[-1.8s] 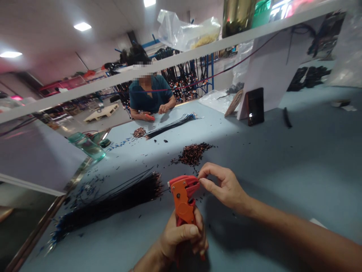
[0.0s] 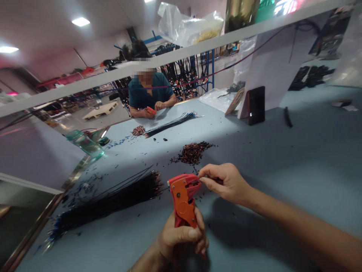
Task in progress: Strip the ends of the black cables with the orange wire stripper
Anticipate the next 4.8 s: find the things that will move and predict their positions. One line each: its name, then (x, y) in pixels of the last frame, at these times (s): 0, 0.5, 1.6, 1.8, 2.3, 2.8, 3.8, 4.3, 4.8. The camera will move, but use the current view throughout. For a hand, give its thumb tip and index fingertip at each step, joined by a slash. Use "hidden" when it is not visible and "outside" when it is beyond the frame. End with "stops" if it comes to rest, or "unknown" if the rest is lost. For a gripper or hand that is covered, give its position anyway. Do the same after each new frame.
orange wire stripper: (184, 202) (183, 202) (185, 203) (185, 203) (185, 202) (183, 200) (173, 196) stops
short black cable: (200, 180) (199, 180) (200, 179) (201, 179) (201, 179) (200, 176) (197, 178) (196, 175) (197, 173)
left hand: (195, 235)/(201, 226) (195, 234)/(203, 224) (197, 234)/(205, 226) (198, 232)/(204, 227) (199, 227)/(200, 229) (197, 221)/(201, 225) (183, 209)/(191, 195) (184, 208)/(193, 196) (182, 205)/(191, 195)
right hand: (201, 179)/(199, 182) (202, 179)/(200, 183) (203, 180)/(201, 183) (202, 179)/(200, 183) (203, 178)/(201, 182) (202, 178)/(200, 182) (199, 177)/(200, 182) (198, 174)/(199, 179) (198, 173)/(199, 178)

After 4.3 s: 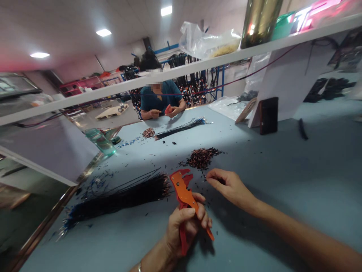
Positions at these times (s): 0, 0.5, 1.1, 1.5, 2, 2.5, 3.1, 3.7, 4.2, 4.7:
orange wire stripper: (184, 196) (184, 195) (188, 197) (192, 199) (194, 202) (193, 202) (183, 191) (182, 190) (188, 192) (191, 196)
short black cable: (206, 179) (206, 177) (207, 176) (209, 178) (203, 191) (200, 198) (204, 180) (214, 169) (208, 181) (204, 188)
left hand: (194, 210)/(202, 199) (192, 206)/(201, 198) (196, 211)/(206, 202) (202, 219)/(210, 207) (205, 226)/(211, 217) (207, 224)/(210, 226) (181, 192)/(200, 195) (191, 206)/(192, 185) (192, 214)/(200, 188) (197, 220)/(207, 204)
right hand: (208, 179)/(208, 184) (207, 177)/(208, 182) (211, 176)/(209, 180) (212, 177)/(211, 181) (208, 189)/(207, 195) (204, 196)/(202, 200) (204, 185)/(203, 185) (211, 167)/(220, 176) (211, 181)/(213, 188) (209, 189)/(211, 198)

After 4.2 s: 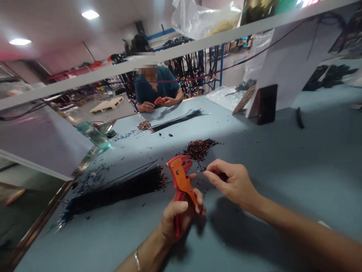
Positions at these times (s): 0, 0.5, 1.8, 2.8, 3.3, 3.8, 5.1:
orange wire stripper: (183, 184) (185, 187) (183, 186) (189, 190) (189, 190) (189, 189) (187, 179)
short black cable: (203, 172) (199, 179) (199, 178) (198, 186) (199, 184) (199, 183) (205, 165)
left hand: (187, 204)/(195, 179) (191, 210)/(202, 194) (191, 212)/(198, 188) (196, 221)/(200, 215) (197, 214)/(200, 207) (199, 208)/(200, 206) (185, 219)/(196, 192)
right hand: (206, 172)/(208, 178) (204, 180)/(205, 188) (206, 175)/(204, 182) (206, 183)/(206, 191) (206, 183)/(206, 191) (205, 183)/(206, 191) (207, 165)/(207, 168)

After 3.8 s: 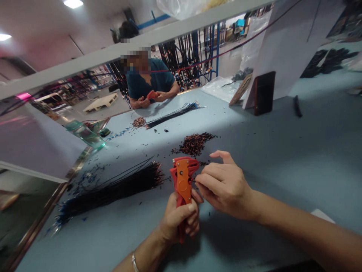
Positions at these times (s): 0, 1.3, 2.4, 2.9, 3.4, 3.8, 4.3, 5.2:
orange wire stripper: (184, 186) (182, 176) (183, 188) (171, 179) (186, 189) (187, 190) (188, 191) (187, 188)
short black cable: (194, 180) (200, 160) (203, 161) stops
left hand: (194, 205)/(196, 202) (181, 217)/(192, 189) (195, 219)/(200, 190) (186, 204)/(189, 179) (200, 223)/(205, 190) (200, 224)/(205, 191) (202, 221)/(206, 197) (200, 215)/(201, 207)
right hand: (200, 180)/(201, 187) (202, 160)/(202, 163) (205, 159)/(205, 163) (204, 159)/(204, 163) (204, 159)/(203, 162) (204, 162)/(202, 166) stops

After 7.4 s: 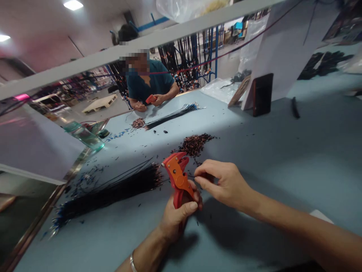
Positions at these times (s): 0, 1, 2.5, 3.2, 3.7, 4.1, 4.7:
orange wire stripper: (181, 181) (185, 188) (184, 186) stops
left hand: (197, 204)/(196, 192) (202, 213)/(201, 204) (198, 214)/(198, 200) (198, 213)/(198, 194) (198, 213)/(198, 193) (197, 211)/(197, 192) (198, 213)/(199, 197)
right hand: (200, 176)/(197, 182) (202, 185)/(198, 192) (197, 177)/(191, 178) (196, 174)/(194, 178) (198, 173)/(196, 178) (200, 170)/(197, 175) (201, 180)/(203, 187)

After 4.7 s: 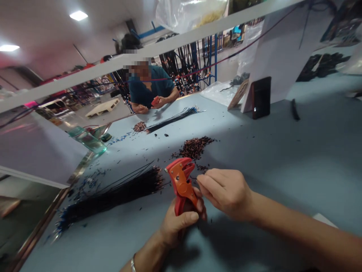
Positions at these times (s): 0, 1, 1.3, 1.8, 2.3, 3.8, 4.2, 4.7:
short black cable: (196, 178) (192, 186) (192, 182) (194, 183) stops
left hand: (198, 216)/(200, 201) (202, 220)/(202, 211) (198, 218)/(201, 210) (199, 217)/(201, 209) (200, 213)/(201, 212) (202, 211)/(199, 214) stops
right hand: (201, 183)/(203, 190) (197, 189)/(194, 192) (198, 187)/(195, 190) (200, 185)/(201, 193) (201, 185)/(201, 192) (204, 184)/(205, 195) (204, 185)/(204, 195) (204, 184)/(202, 192)

